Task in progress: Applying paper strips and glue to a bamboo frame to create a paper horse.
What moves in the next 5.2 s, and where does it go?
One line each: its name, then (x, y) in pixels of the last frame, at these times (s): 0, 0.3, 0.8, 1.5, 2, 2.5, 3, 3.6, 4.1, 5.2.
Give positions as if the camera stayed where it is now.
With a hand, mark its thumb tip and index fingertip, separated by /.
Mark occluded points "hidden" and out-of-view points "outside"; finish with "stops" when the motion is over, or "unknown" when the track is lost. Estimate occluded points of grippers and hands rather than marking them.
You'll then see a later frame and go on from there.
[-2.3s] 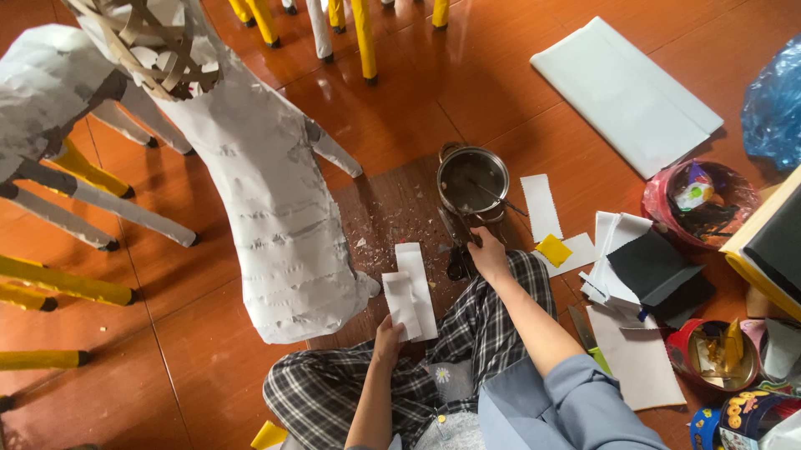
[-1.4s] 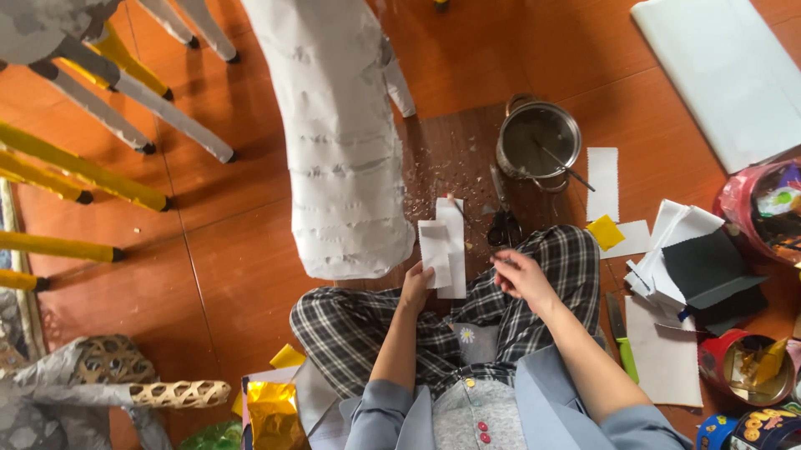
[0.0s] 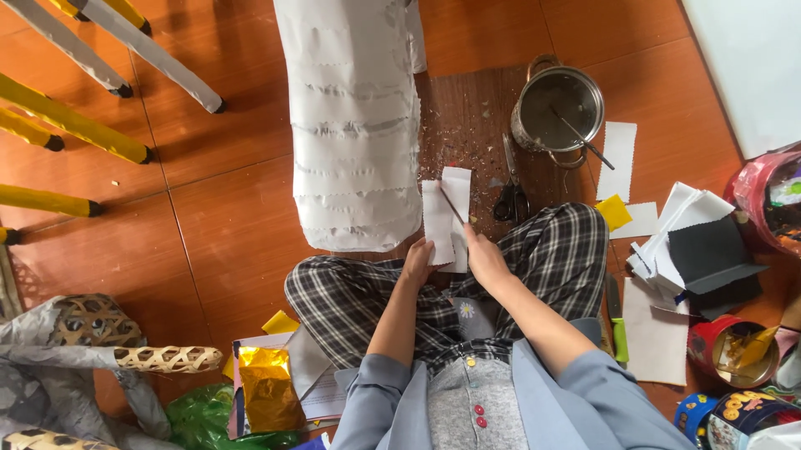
short white paper strip: (437, 221) (438, 221) (437, 225) (437, 219) (437, 221) (436, 232) (448, 242) (430, 203) outside outside
thin glue stick: (454, 210) (457, 205) (465, 276) (449, 211) (459, 210) (573, 137) (597, 151) hidden hidden hidden
left hand: (433, 238)/(428, 236) (434, 237)/(431, 237) (435, 235)/(431, 236) (436, 236)/(439, 236) (436, 238)/(439, 236) (432, 238)/(436, 233) (427, 252)/(425, 237) (388, 240)/(388, 219) outside outside
right hand: (475, 253)/(466, 224) (479, 252)/(471, 222) (493, 310)/(478, 294) (461, 246)/(460, 225) (469, 236)/(463, 226) (565, 166)/(560, 165) (470, 246)/(473, 248) (497, 188)/(492, 177) outside outside

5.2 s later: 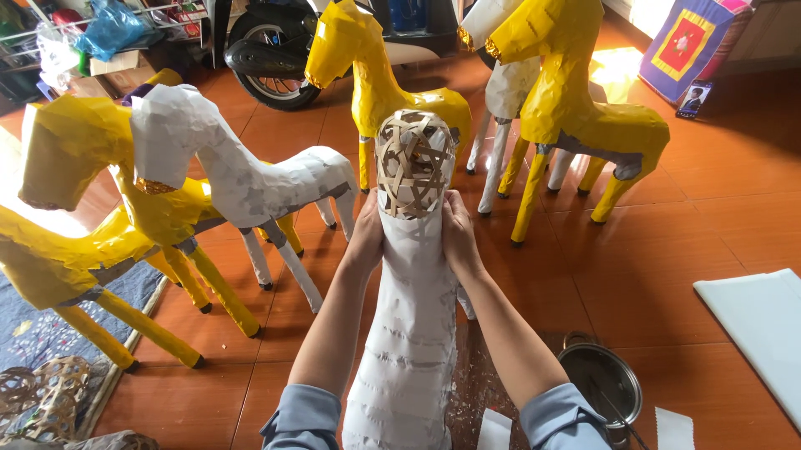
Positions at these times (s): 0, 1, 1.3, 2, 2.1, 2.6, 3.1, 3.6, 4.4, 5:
bunch of white paper strips: (675, 431) (675, 431) (675, 431) (675, 431) (675, 431) (675, 431) (675, 431) (675, 431) (675, 431) (579, 386)
small yellow-and-white paper square: outside outside outside outside outside outside outside outside (652, 437) (656, 442)
left hand: (384, 188)/(398, 187) (364, 214)/(390, 188) (345, 194)/(368, 177) (375, 170)/(394, 141) (375, 169)/(394, 143) (380, 182)/(377, 148) outside outside outside outside/(493, 425)
right hand: (439, 193)/(429, 202) (431, 234)/(439, 199) (454, 213)/(455, 187) (447, 175)/(459, 167) (444, 174)/(458, 167) (459, 180)/(463, 171) outside (571, 430)/(572, 433) (665, 424)/(666, 424) (583, 446)/(573, 433)

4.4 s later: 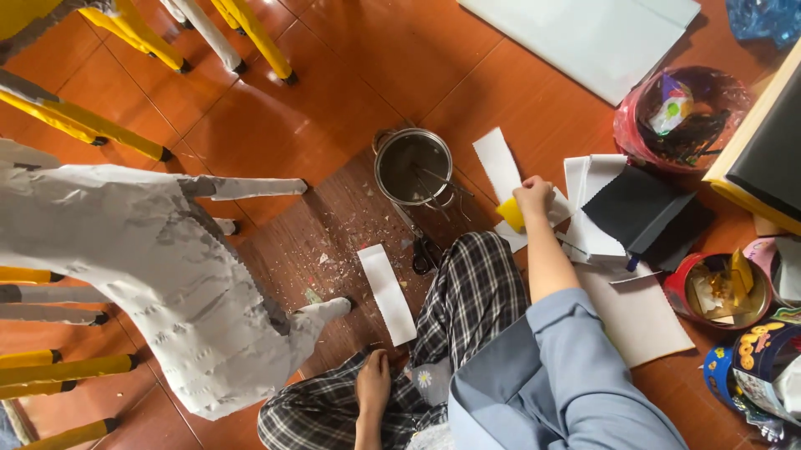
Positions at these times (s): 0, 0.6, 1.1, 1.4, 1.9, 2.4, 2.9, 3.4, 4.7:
bunch of white paper strips: (498, 164) (409, 242) (376, 333) (382, 334) (383, 269) (394, 264) stops
white paper strip with zigzag edge: hidden hidden hidden hidden (370, 339) (380, 337) (376, 335) (375, 337) (366, 311)
left hand: (384, 360)/(384, 353) (395, 343)/(373, 315) (374, 344)/(378, 338) (380, 344)/(379, 346) (365, 351)/(371, 347) (373, 347)/(367, 333) (368, 344)/(365, 337) (363, 343)/(364, 337) (364, 330)/(353, 306)
right hand: (518, 194)/(519, 193) (439, 287)/(427, 282) (385, 338)/(381, 320) (398, 344)/(397, 337) (402, 275)/(400, 244) (389, 231)/(387, 216) (391, 220)/(391, 197) (361, 229)/(356, 216) (432, 211)/(427, 190)

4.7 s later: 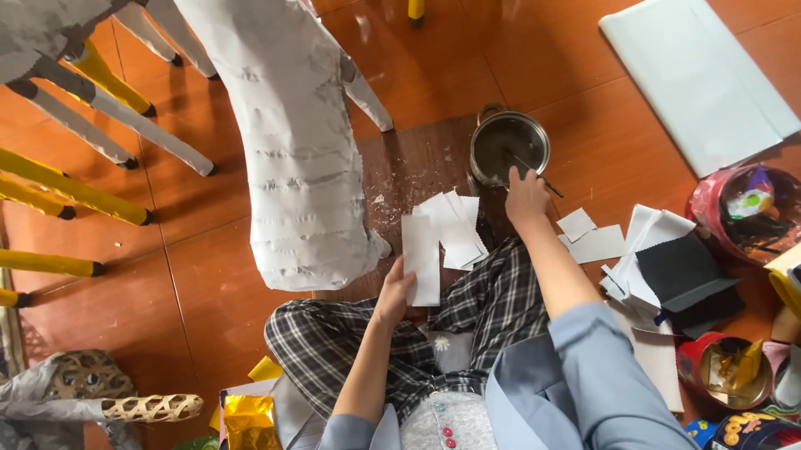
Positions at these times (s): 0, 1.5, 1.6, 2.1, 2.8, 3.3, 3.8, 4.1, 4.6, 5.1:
thin glue stick: (516, 169) (419, 244) (422, 273) (458, 319) (415, 254) (430, 255) (529, 163) (542, 174) stops
white paper strip with zigzag edge: (421, 260) (415, 256) (417, 257) (421, 260) (423, 267) (424, 267) (421, 269) (424, 295) (425, 306) (429, 317)
left hand: (414, 277)/(409, 252) (413, 271)/(416, 269) (413, 271)/(417, 269) (413, 275)/(417, 272) (415, 278)/(420, 279) (416, 277)/(420, 276) (414, 272)/(418, 270) (408, 294)/(420, 288) (406, 306)/(420, 300) (411, 314)/(426, 304)
right hand: (510, 193)/(514, 173) (446, 281)/(435, 261) (456, 301)/(444, 278) (477, 350)/(469, 331) (440, 287)/(433, 266) (448, 296)/(441, 274) (523, 192)/(520, 182) (466, 196)/(472, 178) (487, 211)/(490, 203) (488, 223)/(491, 205)

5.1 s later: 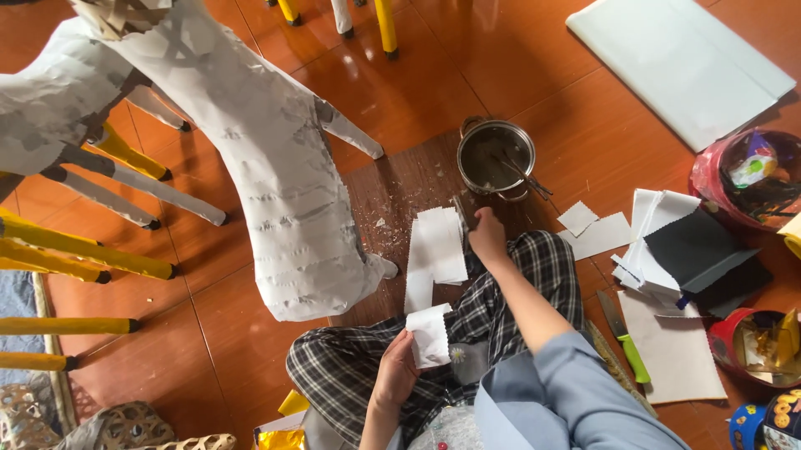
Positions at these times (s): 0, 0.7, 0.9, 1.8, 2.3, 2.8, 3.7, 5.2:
white paper strip with zigzag edge: (428, 336) (423, 349) (431, 348) (445, 337) (444, 327) (441, 330) (400, 281) (189, 73)
black-handled scissors: (468, 238) (457, 248) (478, 250) (607, 314) (606, 317) (606, 327) stops
left hand: (409, 335)/(424, 323) (404, 347)/(421, 333) (411, 346)/(429, 332) (424, 336)/(440, 325) (423, 329)/(440, 319) (420, 330)/(437, 321) (380, 266)/(389, 251) (118, 74)/(140, 72)
right hand: (477, 235)/(478, 216) (459, 245)/(474, 213) (473, 258)/(488, 219) (600, 299)/(601, 284) (557, 282)/(574, 258) (572, 284)/(566, 252) (417, 294)/(408, 299) (223, 30)/(224, 38)

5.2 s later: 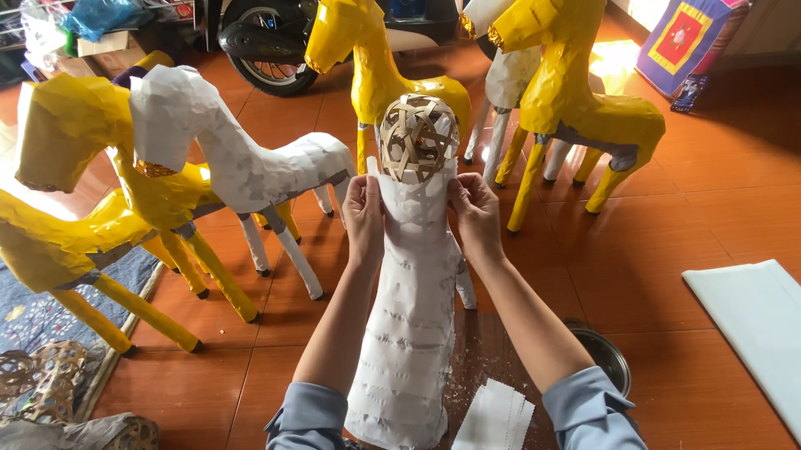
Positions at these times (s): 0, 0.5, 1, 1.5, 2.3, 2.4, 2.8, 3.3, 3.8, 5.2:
thin glue stick: (621, 388) (621, 388) (621, 388) (621, 388) (621, 388) (621, 388) (621, 388) (621, 388) (621, 388) (545, 360)
bunch of white paper strips: (499, 416) (499, 416) (499, 416) (499, 416) (499, 416) (504, 392) (506, 398) (553, 398) (545, 406) (545, 406)
white paper strip: hidden hidden hidden hidden hidden hidden hidden hidden (525, 404) (474, 415)
left hand: (370, 178)/(382, 180) (379, 173)/(385, 177) (379, 182)/(381, 171) (381, 199)/(385, 173) outside outside outside outside (486, 426)/(490, 425) (466, 426)/(463, 399)
right hand: (453, 179)/(449, 183) (452, 176)/(446, 186) (450, 188)/(446, 190) (464, 177)/(480, 156) (472, 445)/(476, 439) (474, 448)/(478, 436) (490, 430)/(491, 424) (522, 412)/(524, 418) (507, 421)/(506, 420) (545, 391)/(547, 381)

